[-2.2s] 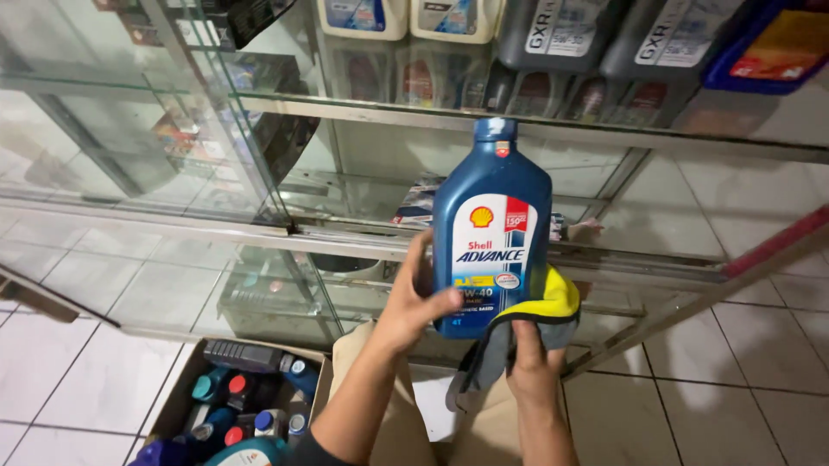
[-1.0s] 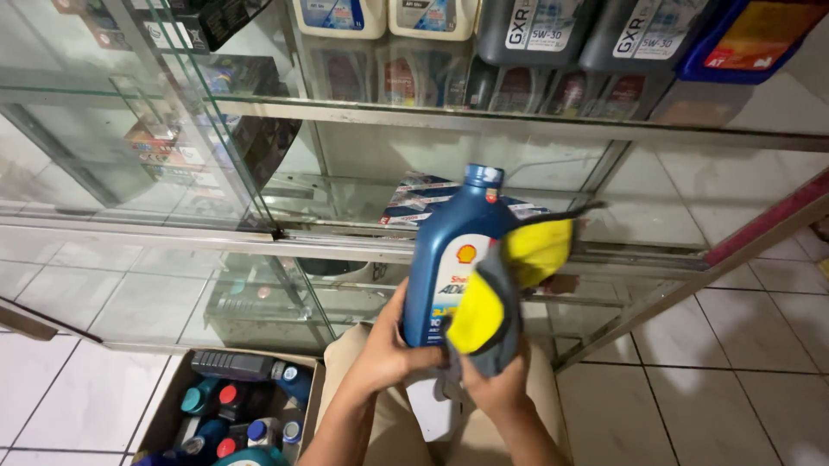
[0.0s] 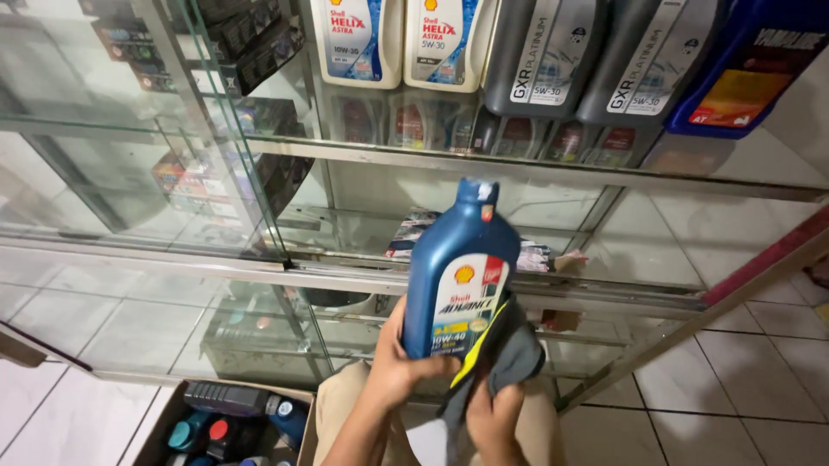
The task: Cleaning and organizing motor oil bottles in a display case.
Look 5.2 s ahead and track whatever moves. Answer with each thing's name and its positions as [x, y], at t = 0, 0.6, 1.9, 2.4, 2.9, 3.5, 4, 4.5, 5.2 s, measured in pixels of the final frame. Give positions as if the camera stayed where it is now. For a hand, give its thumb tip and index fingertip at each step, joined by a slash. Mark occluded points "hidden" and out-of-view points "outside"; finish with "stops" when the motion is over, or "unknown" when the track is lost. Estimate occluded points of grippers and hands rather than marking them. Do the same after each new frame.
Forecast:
blue Shell Advance oil bottle: [462, 278] [472, 267] [442, 298] [453, 337] [446, 337] [446, 316] [446, 299] [448, 282] [449, 246]
gray and yellow cloth: [499, 356] [509, 356] [507, 355] [509, 313] [498, 310] [435, 317] [502, 257] [518, 267] [491, 334]
left hand: [452, 372]/[440, 294] [482, 351]/[475, 315] [433, 319]/[415, 293] [461, 357]/[433, 321] [457, 362]/[421, 322] [429, 363]/[404, 313] [441, 349]/[405, 318] [469, 309]/[421, 273] [423, 245]/[423, 222]
right hand: [483, 359]/[482, 356] [489, 369]/[491, 342] [500, 354]/[497, 339] [503, 316]/[498, 298] [491, 310]/[487, 303] [416, 362]/[413, 320] [493, 255]/[507, 229] [492, 264]/[508, 259] [471, 342]/[483, 316]

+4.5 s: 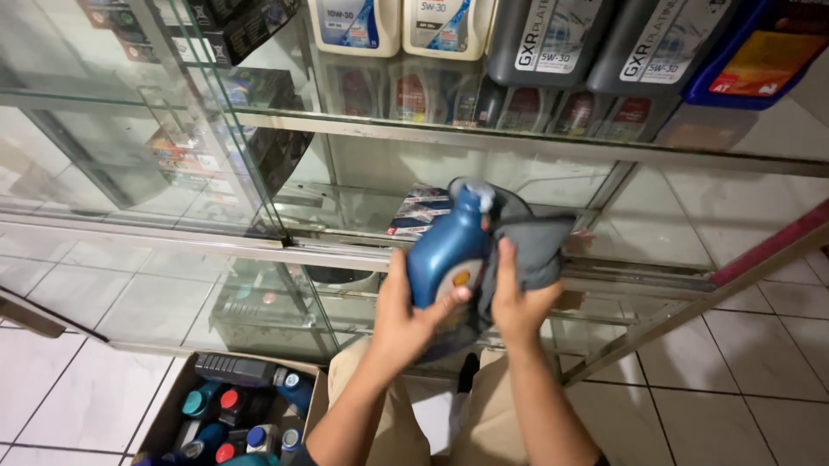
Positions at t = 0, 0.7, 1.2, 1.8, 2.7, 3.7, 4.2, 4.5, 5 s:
blue Shell Advance oil bottle: [452, 265] [453, 229] [487, 233] [491, 219] [492, 259] [483, 222] [449, 242] [431, 243] [440, 238]
gray and yellow cloth: [525, 250] [496, 318] [533, 333] [522, 301] [547, 267] [548, 304] [528, 254] [456, 243] [523, 257]
left hand: [473, 293]/[425, 256] [427, 227]/[427, 204] [472, 323]/[461, 268] [469, 302]/[448, 241] [468, 343]/[456, 273] [449, 257]/[419, 198] [444, 266]/[405, 221] [441, 273]/[397, 225] [442, 261]/[390, 211]
right hand: [498, 247]/[514, 242] [476, 326]/[488, 300] [538, 325]/[526, 298] [480, 331]/[517, 290] [538, 257]/[538, 233] [534, 283]/[561, 262] [520, 240]/[542, 220] [433, 257]/[446, 196] [511, 240]/[539, 220]

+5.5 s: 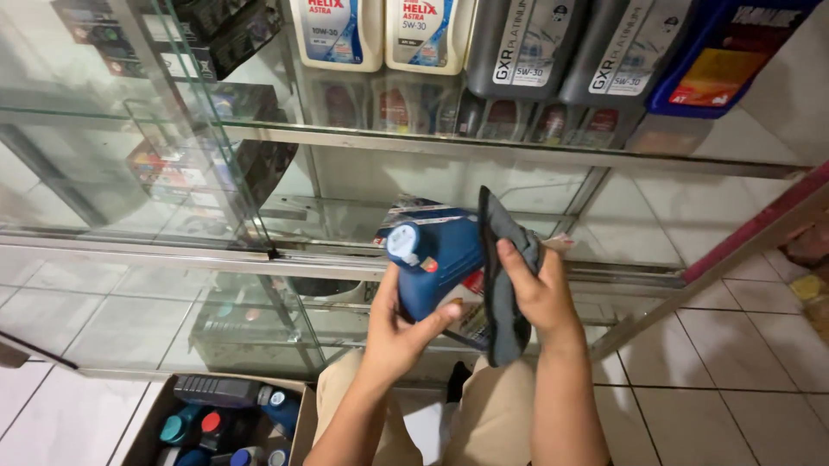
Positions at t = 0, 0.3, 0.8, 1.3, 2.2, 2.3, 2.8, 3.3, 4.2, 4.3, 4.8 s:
blue Shell Advance oil bottle: [448, 272] [437, 283] [471, 264] [480, 298] [456, 307] [453, 307] [458, 291] [462, 287] [448, 281] [438, 275] [480, 281]
gray and yellow cloth: [508, 276] [495, 333] [494, 335] [540, 289] [498, 276] [491, 272] [519, 266] [529, 271] [481, 347] [472, 358] [506, 360]
left hand: [462, 313]/[420, 247] [425, 287]/[394, 246] [461, 299]/[438, 267] [478, 336]/[455, 296] [467, 338]/[441, 295] [459, 339]/[436, 290] [465, 338]/[424, 303] [469, 334]/[424, 301] [445, 317]/[417, 292] [439, 309]/[417, 284] [440, 314]/[413, 276]
right hand: [498, 240]/[494, 270] [481, 323]/[480, 313] [509, 314]/[497, 312] [546, 265]/[531, 281] [474, 293]/[486, 269] [465, 289]/[477, 267] [508, 259]/[523, 213] [527, 263]/[522, 268] [464, 346]/[473, 315] [462, 360]/[481, 328] [482, 347]/[514, 326]

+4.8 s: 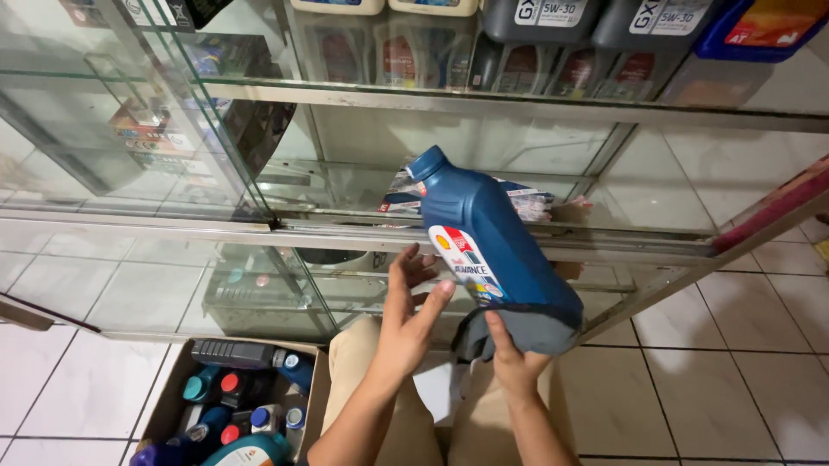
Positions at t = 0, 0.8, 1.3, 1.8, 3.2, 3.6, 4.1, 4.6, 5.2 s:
blue Shell Advance oil bottle: [492, 249] [425, 267] [463, 305] [475, 298] [463, 297] [423, 265] [490, 247] [437, 267] [462, 245]
gray and yellow cloth: [518, 333] [523, 332] [521, 327] [512, 299] [530, 291] [493, 333] [551, 315] [483, 343] [466, 298]
left hand: [447, 288]/[419, 245] [407, 302]/[411, 263] [462, 353]/[458, 273] [477, 355]/[459, 273] [469, 341]/[453, 276] [439, 294]/[427, 265] [443, 288]/[410, 250] [416, 294]/[443, 275] [404, 265]/[448, 273]
right hand: [493, 319]/[528, 297] [509, 325]/[525, 300] [514, 300]/[503, 290] [493, 306]/[497, 284] [528, 247]/[500, 238] [490, 329]/[494, 306] [502, 332]/[561, 303] [477, 345]/[477, 322] [453, 324]/[460, 298]

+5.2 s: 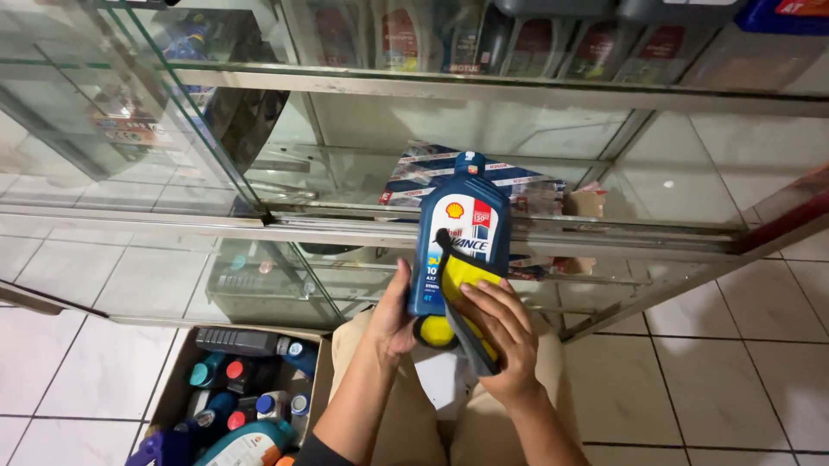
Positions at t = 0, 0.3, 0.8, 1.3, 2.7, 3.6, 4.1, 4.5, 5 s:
blue Shell Advance oil bottle: [462, 239] [454, 236] [464, 239] [455, 232] [444, 232] [437, 227] stops
gray and yellow cloth: [466, 300] [475, 268] [434, 229] [462, 193] [443, 299] [469, 280] [432, 223] [439, 221] [445, 213]
left hand: [401, 262]/[448, 269] [432, 283]/[445, 275] [428, 283]/[434, 274] [431, 266]/[438, 260] [416, 237]/[442, 249] [416, 251]/[427, 261] [413, 254]/[424, 262] [418, 250]/[429, 258] [421, 253]/[430, 259]
right hand: [452, 328]/[459, 301] [489, 290]/[482, 244] [422, 259]/[406, 214] [459, 160]/[477, 153] [448, 310]/[426, 293] [466, 271]/[483, 250] [424, 242]/[385, 208] [432, 204]/[427, 159] [443, 195]/[458, 157]

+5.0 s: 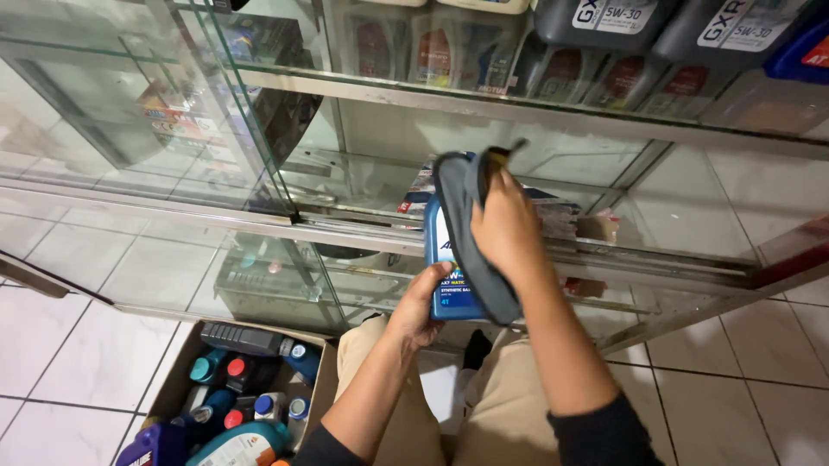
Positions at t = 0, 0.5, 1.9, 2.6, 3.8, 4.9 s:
blue Shell Advance oil bottle: [464, 242] [466, 242] [475, 244] [474, 244] [474, 243] [510, 222]
gray and yellow cloth: [474, 227] [463, 203] [494, 272] [491, 250] [485, 298] [532, 338]
left hand: [447, 263]/[453, 270] [447, 258]/[453, 266] [442, 248]/[456, 261] [443, 245]/[464, 258] [445, 245]/[463, 265] [496, 300]/[483, 243]
right hand: [475, 209]/[492, 173] [456, 170]/[457, 144] [484, 235]/[524, 212] [475, 224]/[472, 192] [492, 274]/[509, 228] [548, 321]/[564, 296]

